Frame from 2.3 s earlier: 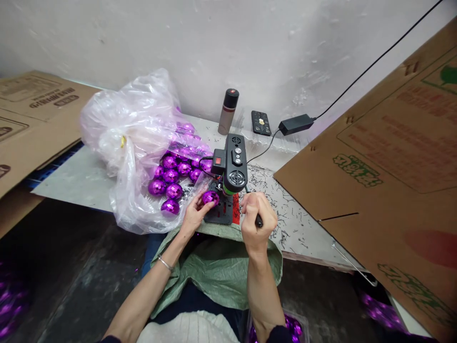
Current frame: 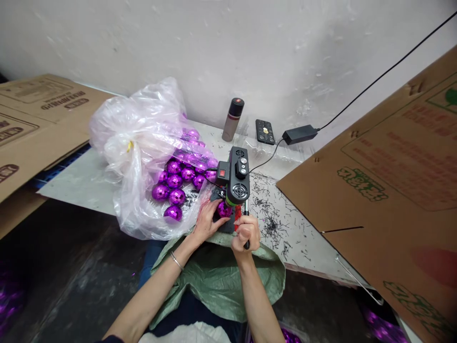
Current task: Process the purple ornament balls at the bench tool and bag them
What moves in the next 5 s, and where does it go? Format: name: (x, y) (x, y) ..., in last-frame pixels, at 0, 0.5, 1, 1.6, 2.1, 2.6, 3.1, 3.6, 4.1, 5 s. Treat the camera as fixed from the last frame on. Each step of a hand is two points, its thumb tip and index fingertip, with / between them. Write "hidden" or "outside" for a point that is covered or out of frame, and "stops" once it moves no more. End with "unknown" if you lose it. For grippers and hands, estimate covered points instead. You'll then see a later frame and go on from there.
shiny purple ornament ball: (225, 210) (225, 209) (222, 233) hidden hidden hidden hidden hidden hidden hidden
shiny purple ornament ball: (177, 196) (177, 196) (177, 196) (176, 189) (219, 210) (223, 209) (224, 210) (225, 209) (220, 224) hidden
shiny purple ornament ball: (173, 212) (173, 212) (173, 212) (173, 212) (173, 212) (173, 212) (173, 212) (173, 212) (173, 212) (185, 199)
black-handled drill press lever: (246, 244) (240, 242) (256, 241) (254, 241) (264, 234) (259, 239) (247, 244) (245, 243) (258, 236) (252, 240)
left hand: (229, 218)/(224, 202) (228, 217)/(224, 202) (218, 240)/(209, 215) (190, 187)/(180, 176) (223, 216)/(214, 202) (227, 217)/(220, 202) (227, 217)/(220, 203) (227, 216)/(221, 202) (224, 234)/(219, 214) (182, 193)/(186, 186)
right hand: (244, 229)/(235, 234) (242, 230)/(233, 235) (253, 218)/(242, 231) (250, 220)/(240, 233) (257, 210)/(247, 227) (253, 218)/(242, 230) (245, 229)/(234, 232) (243, 230)/(233, 233) (255, 216)/(243, 229) (249, 221)/(238, 233)

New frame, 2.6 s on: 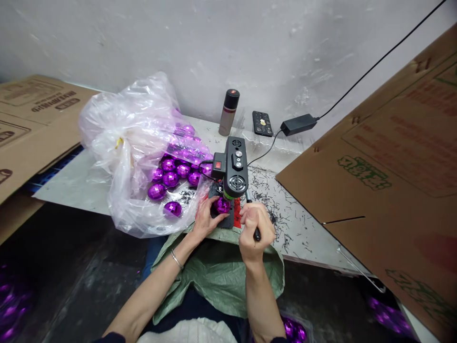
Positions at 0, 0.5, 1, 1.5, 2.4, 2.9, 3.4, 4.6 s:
shiny purple ornament ball: (222, 205) (223, 206) (223, 205) (219, 220) hidden hidden hidden hidden
shiny purple ornament ball: (172, 209) (172, 209) (172, 209) (172, 209) (182, 197) (213, 202) (222, 203) (223, 206)
black-handled drill press lever: (257, 234) (246, 239) (243, 238) (256, 231) (250, 236) (261, 230) (259, 233) (245, 240)
left hand: (226, 213)/(219, 198) (226, 213)/(219, 199) (226, 212)/(219, 199) (224, 230)/(218, 211) (178, 191)/(183, 183) (221, 209)/(213, 195) (226, 212)/(219, 195) (227, 214)/(221, 198)
right hand: (250, 213)/(240, 226) (243, 224)/(232, 228) (241, 225)/(231, 228) (252, 211)/(240, 224) (247, 216)/(236, 229) (254, 204)/(245, 223) (252, 209)/(242, 227) (243, 222)/(233, 228)

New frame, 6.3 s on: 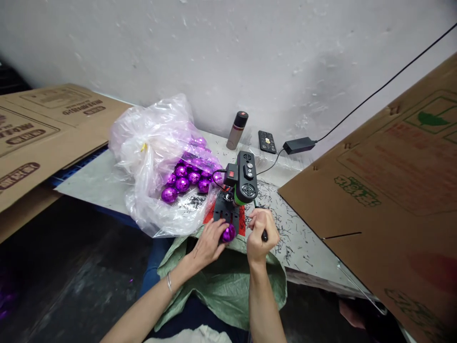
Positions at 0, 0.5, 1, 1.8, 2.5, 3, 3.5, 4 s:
shiny purple ornament ball: (228, 232) (224, 241) (224, 241) (224, 241) (224, 241) hidden hidden hidden
shiny purple ornament ball: (204, 186) (204, 183) (198, 189) (221, 209) (228, 211) stops
black-handled drill press lever: (264, 235) (256, 239) (256, 239) (259, 238) (260, 239) (253, 242) (253, 242) (247, 239)
left hand: (226, 240)/(229, 225) (204, 189)/(206, 178) (195, 184)/(201, 188) (224, 214)/(218, 201) (230, 220)/(226, 204) stops
right hand: (261, 214)/(250, 227) (254, 220)/(244, 233) (253, 222)/(244, 232) (256, 219)/(246, 230) (257, 220)/(246, 229) (251, 227)/(241, 231) stops

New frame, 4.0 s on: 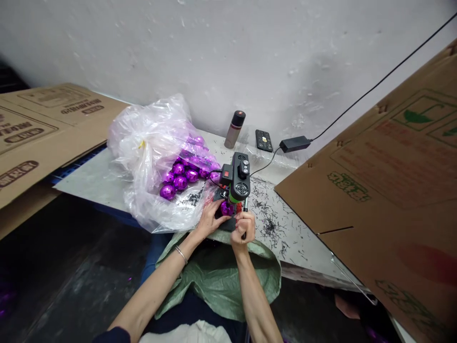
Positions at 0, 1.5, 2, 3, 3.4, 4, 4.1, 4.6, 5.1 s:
shiny purple ornament ball: (180, 182) (194, 193) (220, 207) (226, 210) (227, 211) (227, 211) (226, 210) (226, 211) (223, 237)
black-handled drill press lever: (243, 235) (260, 228) (262, 227) (259, 231) (249, 237) (248, 238) (247, 238) (247, 238) (257, 232)
left hand: (229, 218)/(225, 202) (192, 186)/(197, 190) (224, 213)/(219, 201) (229, 217)/(226, 201) (231, 216)/(226, 202) (230, 217)/(226, 203) (230, 216)/(226, 203) (230, 217)/(225, 203) (220, 245)/(225, 230)
right hand: (245, 224)/(236, 231) (255, 208)/(246, 223) (257, 206)/(247, 223) (255, 212)/(245, 224) (248, 222)/(237, 228) (247, 224)/(237, 229) (247, 224)/(237, 229) (248, 223)/(238, 231) (254, 213)/(244, 225)

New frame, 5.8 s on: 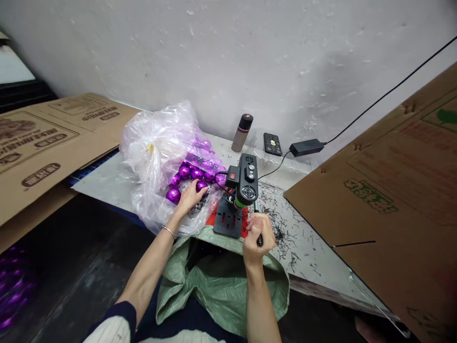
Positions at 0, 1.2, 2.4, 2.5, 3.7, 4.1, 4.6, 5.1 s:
shiny purple ornament ball: (201, 187) (228, 212) (232, 212) (233, 214) (233, 214) (232, 213) (228, 246) hidden
black-handled drill press lever: (260, 240) (267, 237) (263, 241) (260, 243) (253, 246) (249, 244) (260, 243) (258, 243)
left hand: (207, 187)/(200, 181) (231, 218)/(227, 205) (234, 222)/(229, 205) (235, 223)/(230, 206) (236, 224)/(231, 207) (235, 223)/(231, 206) (223, 245)/(218, 218) (183, 199)/(180, 187)
right hand: (257, 221)/(247, 233) (261, 215)/(251, 226) (259, 219)/(250, 232) (256, 224)/(246, 234) (253, 232)/(242, 237) (250, 232)/(240, 238) (257, 223)/(245, 233) (257, 225)/(245, 236)

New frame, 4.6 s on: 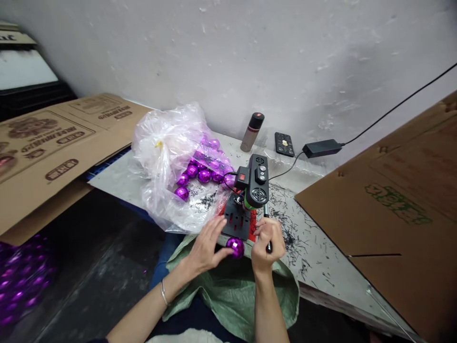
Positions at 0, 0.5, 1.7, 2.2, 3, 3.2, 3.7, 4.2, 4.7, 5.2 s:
shiny purple ornament ball: (181, 193) (186, 192) (236, 215) (240, 216) (240, 217) (240, 217) (240, 216) (232, 241) hidden hidden
shiny purple ornament ball: (183, 179) (183, 179) (183, 179) (183, 179) (183, 179) (183, 179) (183, 179) (183, 179) (184, 180) (204, 192)
black-handled drill press lever: (269, 247) (267, 247) (276, 242) (275, 244) (263, 250) (262, 249) (257, 247) (271, 248) (267, 247) (272, 244)
left hand: (230, 246)/(226, 218) (191, 197)/(188, 185) (238, 222)/(239, 207) (240, 225)/(238, 208) (241, 226)/(238, 209) (240, 226)/(237, 209) (241, 225)/(238, 208) (231, 249)/(228, 220) (185, 176)/(187, 173) (201, 188)/(204, 189)
right hand: (267, 226)/(254, 236) (266, 228)/(253, 238) (270, 219)/(261, 232) (271, 222)/(260, 234) (262, 233)/(250, 238) (263, 234)/(250, 239) (259, 235)/(247, 239) (269, 226)/(256, 236) (266, 227)/(253, 238) (270, 223)/(258, 235)

